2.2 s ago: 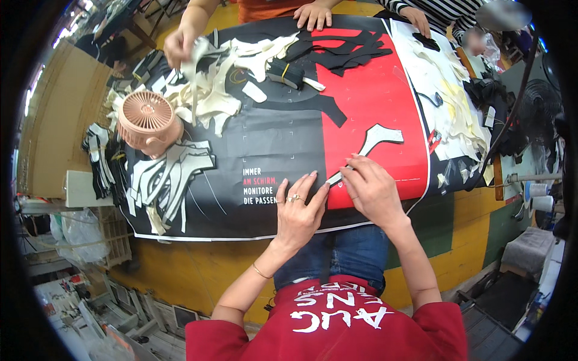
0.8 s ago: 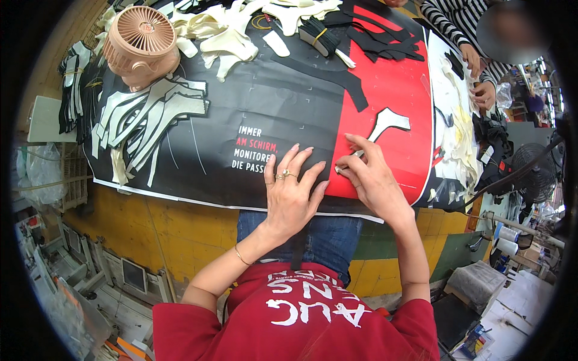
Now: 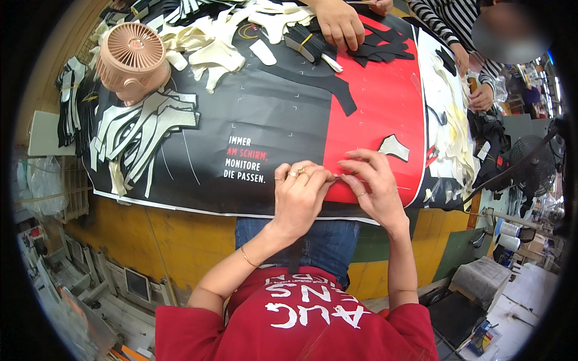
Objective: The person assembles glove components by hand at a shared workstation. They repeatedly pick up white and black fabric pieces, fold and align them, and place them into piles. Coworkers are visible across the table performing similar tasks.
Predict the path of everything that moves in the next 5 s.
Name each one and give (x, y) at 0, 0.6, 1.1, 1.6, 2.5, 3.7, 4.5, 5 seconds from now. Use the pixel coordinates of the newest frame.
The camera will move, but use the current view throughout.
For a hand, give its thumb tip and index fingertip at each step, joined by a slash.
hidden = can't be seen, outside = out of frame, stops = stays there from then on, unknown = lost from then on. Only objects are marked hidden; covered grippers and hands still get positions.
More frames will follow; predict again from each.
white-on-black Y-shaped fabric piece: (387, 146) (365, 135) (367, 133) (366, 132) (366, 128) (363, 130) (216, 117) (162, 100)
left hand: (328, 182)/(327, 178) (314, 196)/(323, 186) (315, 191)/(323, 174) (318, 191)/(324, 171) (315, 183)/(310, 168) (313, 182)/(307, 164) (155, 156)/(154, 151) (98, 152)/(97, 135)
right hand: (349, 176)/(347, 165) (335, 199)/(333, 191) (333, 193)/(331, 187) (331, 191)/(330, 186) (334, 191)/(337, 186) (323, 188)/(329, 178) (347, 150)/(352, 137) (343, 107)/(359, 98)

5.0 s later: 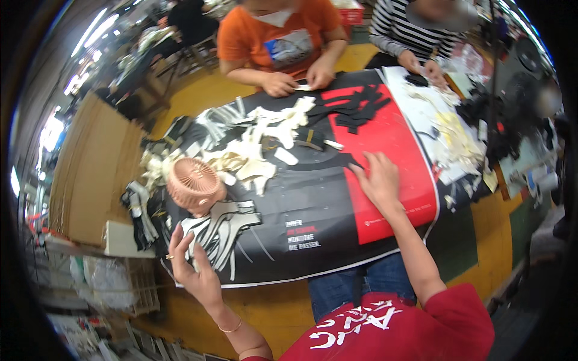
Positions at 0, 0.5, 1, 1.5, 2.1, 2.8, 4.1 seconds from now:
black Y-shaped fabric piece: (340, 160) (382, 183) stops
white Y-shaped fabric piece: hidden hidden hidden (457, 149) (391, 228) (389, 239) (384, 246)
right hand: (355, 171)/(364, 158) (402, 184)/(408, 174) (459, 140)/(466, 143) (449, 142)/(453, 138) (404, 225)/(406, 222) (397, 237)/(404, 230) (395, 237)/(392, 236)

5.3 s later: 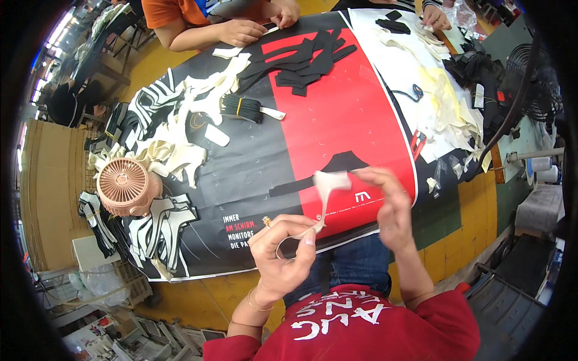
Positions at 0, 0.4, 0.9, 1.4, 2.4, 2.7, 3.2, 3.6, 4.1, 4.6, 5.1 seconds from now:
white Y-shaped fabric piece: (327, 184) (318, 217) (334, 201) (345, 143) (342, 143) (344, 148) (342, 150) (330, 149) (326, 150) (318, 151) (308, 156)
left hand: (308, 234)/(308, 236) (279, 247)/(280, 257) (313, 239)/(293, 190) (332, 177)/(325, 183) (331, 176)/(327, 170) (331, 178)/(336, 166) (330, 181)/(337, 165) (325, 179)/(321, 161) (299, 185)/(294, 180) (301, 184)/(295, 180) (280, 197)/(274, 188)
right hand: (367, 205)/(367, 177) (346, 223)/(315, 194) (351, 226)/(348, 185) (353, 169)/(365, 155) (350, 162)/(368, 147) (365, 169)/(377, 150) (372, 170)/(379, 156) (342, 187)/(339, 155) (348, 199)/(328, 171) (327, 211)/(314, 180) (326, 212)/(309, 187)

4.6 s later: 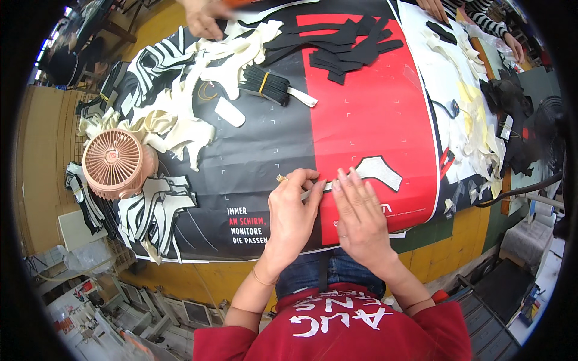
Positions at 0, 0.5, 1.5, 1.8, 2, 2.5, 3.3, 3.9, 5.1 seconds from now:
black Y-shaped fabric piece: (368, 167) (368, 167) (368, 167) (368, 167) (340, 174) (227, 211) (186, 202) (172, 210) (172, 210)
white Y-shaped fabric piece: (369, 168) (355, 169) (369, 219) (369, 219) (340, 221) (205, 253) (175, 213) stops
stack of white-on-black fabric pieces: (165, 209) (165, 209) (165, 209) (165, 209) (165, 209) (165, 209) (165, 209) (165, 209) (178, 213)
left hand: (320, 182)/(314, 176) (295, 192)/(289, 181) (321, 217)/(306, 184) (312, 214)/(290, 187) (342, 192)/(323, 167) (223, 212)/(214, 207) (199, 205)/(179, 193) (204, 215)/(157, 205) (202, 215)/(178, 204)
right hand: (342, 215)/(336, 181) (340, 214)/(327, 185) (344, 201)/(344, 173) (363, 203)/(379, 173) (365, 200)/(379, 172) (327, 215)/(326, 191) (183, 171)/(186, 149) (199, 198)/(197, 179) (200, 208)/(184, 185)

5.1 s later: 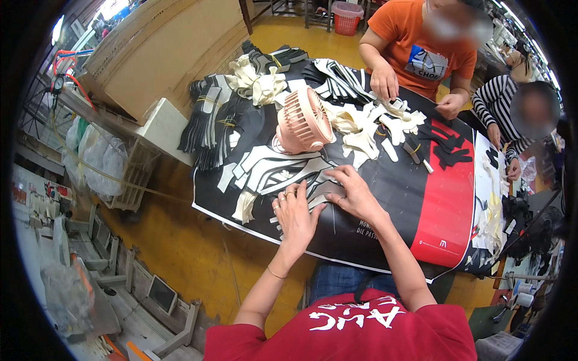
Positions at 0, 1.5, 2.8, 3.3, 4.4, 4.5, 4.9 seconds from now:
stack of white-on-black fabric pieces: (318, 190) (324, 181) (323, 191) (341, 218) (270, 211) (270, 207) (273, 200)
stack of white-on-black fabric pieces: (269, 164) (269, 164) (269, 164) (269, 164) (259, 167) (258, 168) (254, 163)
left hand: (320, 204)/(304, 185) (323, 199)/(315, 180) (324, 201)/(315, 181) (334, 215)/(337, 192) (281, 208)/(283, 205) (283, 202)/(285, 200) (290, 196)/(291, 193)
right hand: (329, 198)/(329, 174) (333, 191)/(340, 161) (332, 202)/(341, 174) (355, 223)/(355, 206) (281, 169)/(263, 142) (285, 167)/(263, 139) (289, 163)/(265, 137)

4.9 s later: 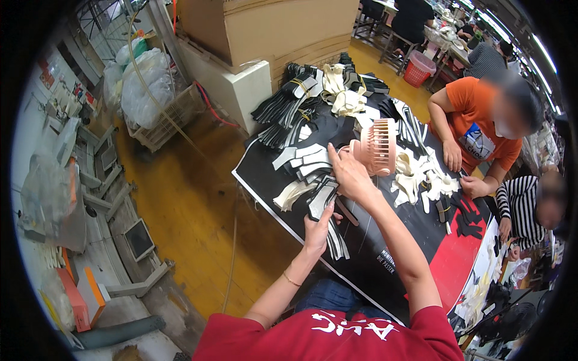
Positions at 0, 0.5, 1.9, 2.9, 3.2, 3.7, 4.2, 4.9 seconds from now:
stack of white-on-black fabric pieces: (323, 200) (317, 207) (304, 203) (399, 233) (408, 242) (408, 250) (404, 243) (389, 234)
stack of white-on-black fabric pieces: (313, 162) (316, 164) (408, 234) (431, 258) (433, 258) (439, 264) (430, 263) (429, 247)
left hand: (332, 204)/(333, 202) (323, 206)/(326, 205) (305, 199)/(312, 194) (406, 234)/(402, 236) (416, 240)/(413, 240) (415, 250)/(414, 250) (414, 241)/(412, 243) (396, 230)/(397, 227)
right hand: (341, 176)/(333, 143) (331, 180)/(332, 153) (414, 253)/(422, 233) (422, 272)/(431, 265) (433, 257)/(440, 247) (444, 266)/(446, 263) (428, 268)/(438, 260) (425, 246)/(435, 234)

